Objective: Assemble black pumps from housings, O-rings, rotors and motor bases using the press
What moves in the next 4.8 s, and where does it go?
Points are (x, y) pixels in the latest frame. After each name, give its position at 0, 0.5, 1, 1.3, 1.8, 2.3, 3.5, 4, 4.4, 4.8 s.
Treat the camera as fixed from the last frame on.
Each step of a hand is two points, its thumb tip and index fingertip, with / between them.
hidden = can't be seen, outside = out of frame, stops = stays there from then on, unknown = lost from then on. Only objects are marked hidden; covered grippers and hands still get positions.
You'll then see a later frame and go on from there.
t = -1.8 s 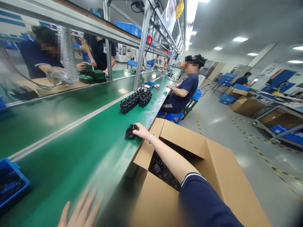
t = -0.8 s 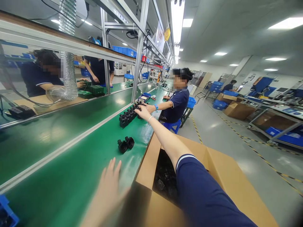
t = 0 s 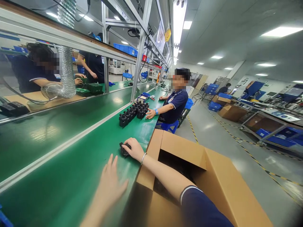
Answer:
black pump housing: (128, 147) (136, 127) (128, 143) (122, 153) (129, 143) hidden (109, 155) (109, 156) (109, 155) (111, 156)
black pump housing: (124, 151) (137, 132) (123, 147) (116, 157) (123, 146) (136, 131) (115, 161) (116, 164) (118, 162) (121, 163)
long dark blue tray of cream parts: (144, 96) (144, 96) (144, 96) (144, 96) (144, 96) (144, 96) (144, 96) (144, 96) (153, 112) (151, 117)
left hand: (124, 175)/(117, 157) (123, 175)/(114, 157) (122, 174)/(113, 156) (122, 174)/(112, 156) (122, 174)/(113, 156) (122, 174)/(114, 156) (118, 169)/(106, 155) (119, 170)/(111, 156) (119, 168)/(115, 154) (120, 167)/(118, 156)
right hand: (122, 147)/(123, 147) (135, 120)/(134, 125) (123, 141)/(125, 140) (119, 154)/(118, 151) (125, 142)/(126, 141) (136, 128)/(137, 127) (109, 168)/(109, 150) (137, 126)/(139, 121) (149, 117)/(151, 114) (148, 119)/(149, 118)

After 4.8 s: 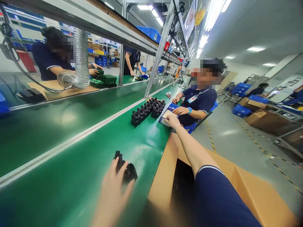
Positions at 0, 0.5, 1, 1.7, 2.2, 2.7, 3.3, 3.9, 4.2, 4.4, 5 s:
black pump housing: (119, 160) (132, 170) (131, 170) (127, 172) stops
black pump housing: (130, 172) (136, 189) (134, 191) (134, 189) stops
long dark blue tray of cream parts: (168, 117) (150, 133) (110, 151) (110, 151) (98, 158) (74, 156) (77, 150) (74, 154) stops
small blue bin of white shafts: (173, 107) (173, 107) (168, 124) (154, 132) (139, 138) (119, 133) (111, 127) (113, 129) stops
small white shaft: hidden hidden hidden hidden hidden hidden hidden hidden (119, 121) (115, 152) outside
left hand: (129, 179)/(127, 163) (135, 198)/(137, 180) (132, 200)/(136, 183) (115, 172)/(118, 163) (90, 185)/(101, 175) (70, 178)/(81, 171) (73, 155)/(77, 151) (77, 150)/(77, 153) (69, 159)/(74, 157) (75, 206)/(79, 204) outside
right hand: (163, 120)/(165, 118) (131, 138)/(135, 138) (145, 122)/(148, 119) (146, 136)/(148, 133) (126, 142)/(128, 138) (104, 136)/(106, 132) (112, 131)/(114, 126) (111, 128)/(114, 126) (112, 128)/(115, 130) (115, 156)/(114, 168) outside

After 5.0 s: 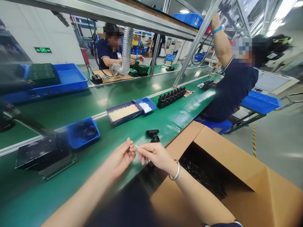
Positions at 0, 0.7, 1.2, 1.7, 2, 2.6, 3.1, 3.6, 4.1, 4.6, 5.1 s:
black pump housing: (152, 133) (152, 133) (152, 133) (152, 133) (152, 133) (142, 128) (138, 139) (136, 144) (133, 143) (126, 148) (129, 146)
black pump housing: (155, 140) (155, 140) (155, 140) (155, 140) (155, 140) (134, 135) (125, 130) stops
small white shaft: (136, 148) (128, 151) (129, 150) (152, 132) (158, 123) (149, 123) (148, 129) (143, 137) (143, 140) (130, 150) (129, 150)
left hand: (131, 139)/(132, 143) (127, 145)/(128, 150) (129, 146)/(128, 148) (136, 142)/(138, 136) (156, 148)/(146, 133) (136, 134)/(129, 125) (143, 141)/(139, 130) (140, 145)/(139, 141) (133, 135)/(134, 134) (123, 135)/(131, 139) (126, 139)/(134, 140)
right hand: (138, 150)/(138, 159) (129, 152)/(130, 159) (130, 151)/(129, 156) (153, 133)/(151, 137) (158, 122)/(158, 127) (148, 123)/(146, 126) (148, 130)/(146, 134) (145, 138)/(143, 141) (144, 144)/(140, 147) (133, 150)/(133, 158) (131, 150)/(135, 160)

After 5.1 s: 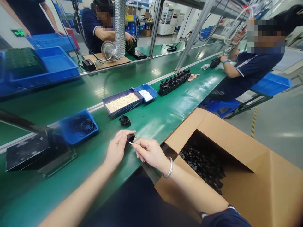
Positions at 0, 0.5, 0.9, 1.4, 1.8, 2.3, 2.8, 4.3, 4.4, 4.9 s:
black pump housing: (130, 139) (131, 138) (130, 140) (106, 142) (105, 140) (103, 137) stops
small white shaft: (131, 143) (131, 143) (121, 140) (113, 138) (110, 137) (106, 135) stops
left hand: (126, 133)/(135, 133) (128, 135)/(136, 134) (130, 136)/(136, 134) (109, 131)/(111, 130) (116, 112)/(116, 110) (122, 106)/(120, 109) unknown
right hand: (133, 144)/(137, 155) (133, 144)/(137, 154) (130, 143)/(133, 152) (152, 124)/(151, 124) (144, 97)/(146, 94) (146, 99)/(147, 97) (143, 97)/(145, 97) (134, 124)/(134, 130) (135, 124)/(134, 130) (136, 130)/(134, 137)

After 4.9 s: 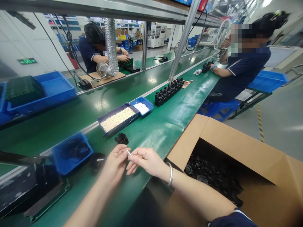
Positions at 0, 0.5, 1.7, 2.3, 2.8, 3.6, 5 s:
black pump housing: (122, 139) (123, 139) (131, 156) (129, 151) (131, 153) (134, 151) (103, 159)
small white shaft: (129, 153) (140, 148) (143, 150) (136, 156) (136, 153) hidden (106, 155)
left hand: (128, 151)/(125, 147) (130, 143)/(124, 132) (140, 162)/(133, 145) (137, 157)/(129, 140) (136, 157)/(132, 142) (133, 160)/(136, 143) (139, 195)/(143, 173)
right hand: (129, 156)/(129, 161) (143, 151)/(143, 155) (145, 154)/(142, 155) (139, 156)/(139, 161) (138, 154)/(139, 161) (137, 153)/(138, 161) (183, 203)/(180, 167)

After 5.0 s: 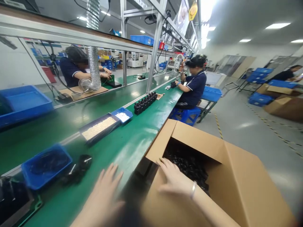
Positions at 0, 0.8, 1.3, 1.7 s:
left hand: (120, 193)/(123, 170) (150, 155)/(151, 141) (146, 112)/(145, 103) (142, 107)/(143, 99)

